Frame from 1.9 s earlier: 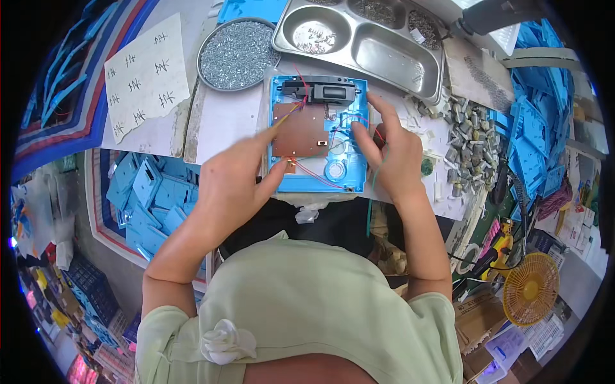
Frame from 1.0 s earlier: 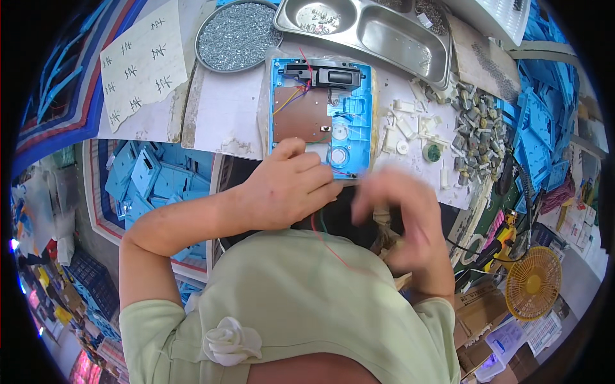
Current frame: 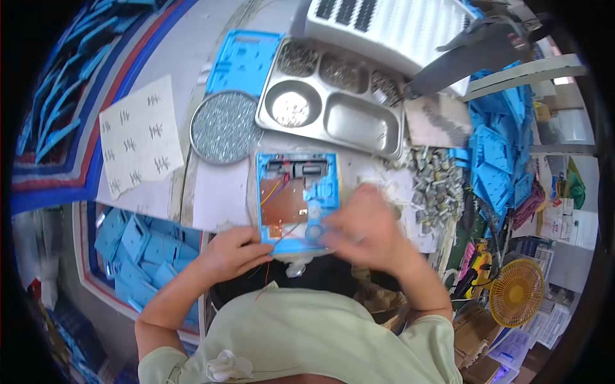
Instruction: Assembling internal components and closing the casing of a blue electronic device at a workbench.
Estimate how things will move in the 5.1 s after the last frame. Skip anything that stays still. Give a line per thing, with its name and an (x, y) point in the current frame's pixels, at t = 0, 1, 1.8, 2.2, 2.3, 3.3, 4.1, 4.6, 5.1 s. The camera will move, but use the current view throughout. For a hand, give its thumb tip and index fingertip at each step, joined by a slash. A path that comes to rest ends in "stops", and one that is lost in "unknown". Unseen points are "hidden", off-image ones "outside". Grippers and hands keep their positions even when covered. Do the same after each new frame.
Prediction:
blue device casing with circuit board: (298, 203) (306, 193) (304, 191) (311, 196) stops
small round black speaker: hidden (375, 165) (318, 227) stops
white plastic latch: hidden hidden hidden hidden hidden (354, 247) (394, 250) (394, 245) (386, 229)
small metal coil spring: hidden hidden hidden hidden hidden (330, 240) (373, 251) (372, 242) (363, 220)
left hand: (266, 260)/(270, 248) (260, 245)/(266, 233) (259, 245)/(265, 234) (285, 218)/(295, 205) (344, 154)/(347, 144) (314, 231)/(324, 229) (323, 194)/(323, 189) (326, 206)/(329, 198) (331, 199)/(332, 194)
right hand: (327, 239)/(333, 227) (390, 168)/(389, 154) (330, 227)/(327, 215) (379, 185)/(371, 170) (385, 184)/(380, 167) (357, 259)/(357, 243) (401, 262)/(390, 241) (401, 255)/(389, 233) (387, 238)/(385, 218)

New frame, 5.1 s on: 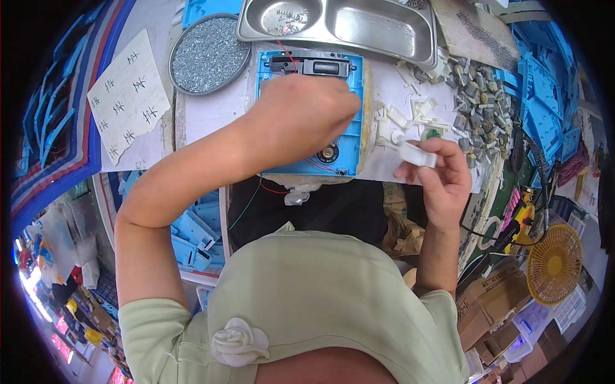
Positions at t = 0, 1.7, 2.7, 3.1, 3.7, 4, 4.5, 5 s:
white plastic latch: (416, 155) (336, 126) hidden hidden (341, 128) stops
small grey motor: hidden hidden hidden hidden (482, 113) (479, 127) (472, 122) (503, 107)
left hand: (342, 117)/(343, 110) (311, 111)/(311, 108) (361, 113)/(373, 102) (421, 107)/(412, 93) (459, 44)/(451, 35) (452, 15)/(447, 8) (449, 10)/(444, 4) (475, 45)/(475, 40)
right hand: (419, 168)/(416, 141) (376, 142)/(370, 121) (455, 108)/(453, 98) (424, 117)/(440, 79) (467, 122)/(480, 98) (466, 135)/(479, 109) (461, 133)/(473, 107) (491, 109)/(497, 94)

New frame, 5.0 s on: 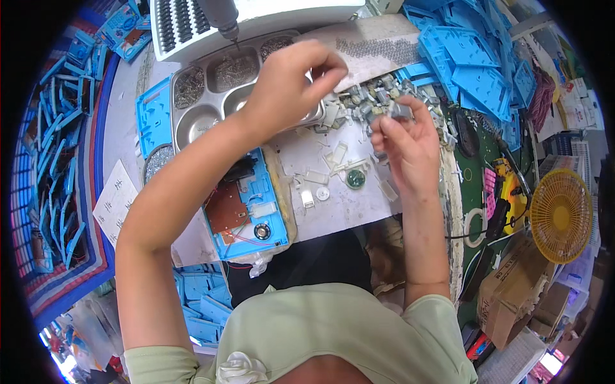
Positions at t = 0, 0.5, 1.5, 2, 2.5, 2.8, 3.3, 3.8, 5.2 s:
small grey motor: (400, 111) (356, 126) (351, 134) (355, 155) (358, 147) (372, 116) (392, 102) (394, 177) (288, 224)
left hand: (339, 75)/(339, 69) (310, 147)/(311, 143) (315, 154)/(316, 141) (305, 160)/(303, 151) (313, 162)/(310, 153) (309, 155)/(310, 152) (250, 189)/(247, 179) (253, 238)/(251, 229) (275, 245)/(268, 222)
right hand: (383, 124)/(391, 101) (333, 144)/(342, 110) (337, 140)/(342, 122) (321, 155)/(326, 147) (325, 150)/(324, 144) (336, 110)/(339, 106) (377, 106)/(367, 86) (384, 190)/(381, 168) (287, 239)/(280, 208)

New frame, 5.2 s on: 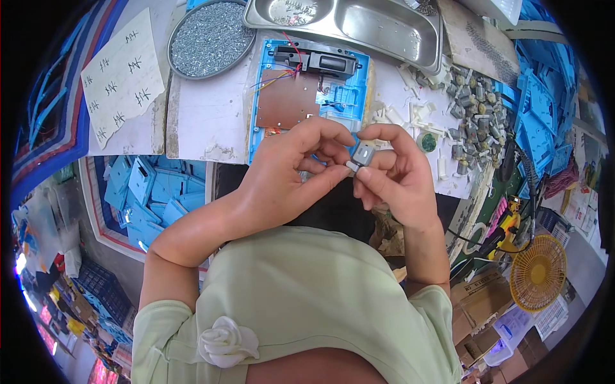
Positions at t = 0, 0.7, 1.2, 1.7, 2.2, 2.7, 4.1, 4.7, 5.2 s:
small grey motor: (362, 155) (354, 167) (348, 160) (389, 106) (350, 98) (345, 96) (344, 98) (349, 98) (349, 98)
left hand: (338, 172)/(345, 142) (326, 164)/(330, 158) (323, 163)/(325, 154) (324, 136)/(338, 124) (274, 129)/(274, 114) (281, 96)/(280, 85) (318, 94)/(326, 82) (327, 96)/(336, 87) (329, 99)/(335, 91)
right hand: (357, 171)/(358, 133) (347, 179)/(365, 156) (348, 171)/(361, 158) (386, 118)/(395, 98) (355, 107)/(360, 90) (353, 96)/(354, 75) (342, 99)/(347, 90) (500, 194)/(508, 189) (532, 208)/(525, 206)

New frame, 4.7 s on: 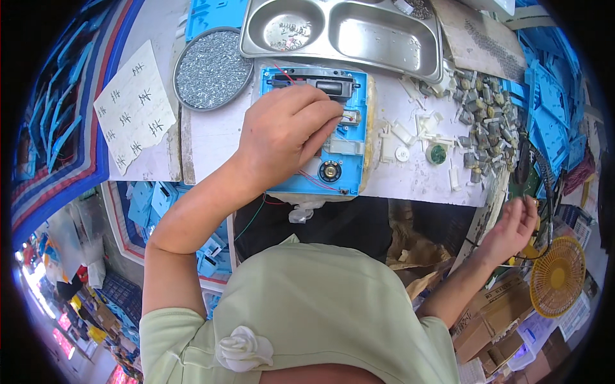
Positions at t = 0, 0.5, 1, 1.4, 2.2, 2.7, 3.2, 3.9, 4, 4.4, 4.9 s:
black soldering iron: hidden (552, 216) (548, 236) (444, 187) (416, 177) (422, 177) (425, 176) (422, 180) (422, 180) (418, 182) (416, 184)
left hand: (329, 118)/(336, 110) (332, 120)/(337, 113) (336, 117)/(338, 110) (333, 116)/(336, 109) (334, 118)/(337, 110) (334, 118)/(337, 110) (332, 117)/(337, 109) (334, 125)/(340, 120) (333, 124)/(341, 121) (329, 126)/(338, 124) (332, 131)/(340, 122)
right hand: (516, 200)/(523, 194) (551, 210)/(543, 209) (550, 247)/(547, 241) (441, 195)/(455, 179) (398, 176)/(417, 162) (404, 175)/(423, 162) (409, 176)/(428, 162) (405, 179)/(425, 165) (405, 180)/(425, 166) (400, 182)/(422, 169) (398, 185)/(418, 171)

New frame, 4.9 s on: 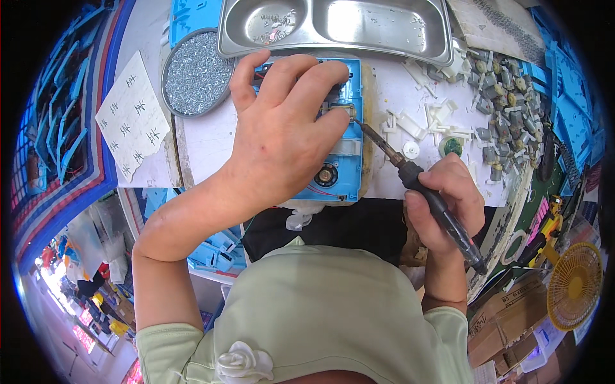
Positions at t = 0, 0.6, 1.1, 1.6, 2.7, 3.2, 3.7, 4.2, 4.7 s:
black soldering iron: (423, 189) (422, 193) (415, 191) (416, 192) (426, 192) (444, 186) (428, 144) (330, 60) (336, 60)
left hand: (325, 130)/(332, 119) (328, 131)/(329, 122) (328, 128)/(329, 122) (328, 124)/(328, 125) (326, 125)/(327, 121) (259, 115)/(264, 92) (293, 96)/(293, 87) (300, 94)/(296, 87) (301, 96)/(298, 92)
right hand: (403, 189)/(425, 173) (401, 190)/(421, 179) (395, 186)/(415, 174) (396, 187)/(417, 176) (406, 187)/(429, 176) (425, 185)/(449, 173) (396, 160)/(429, 116) (304, 80)/(293, 23) (310, 85)/(303, 24)

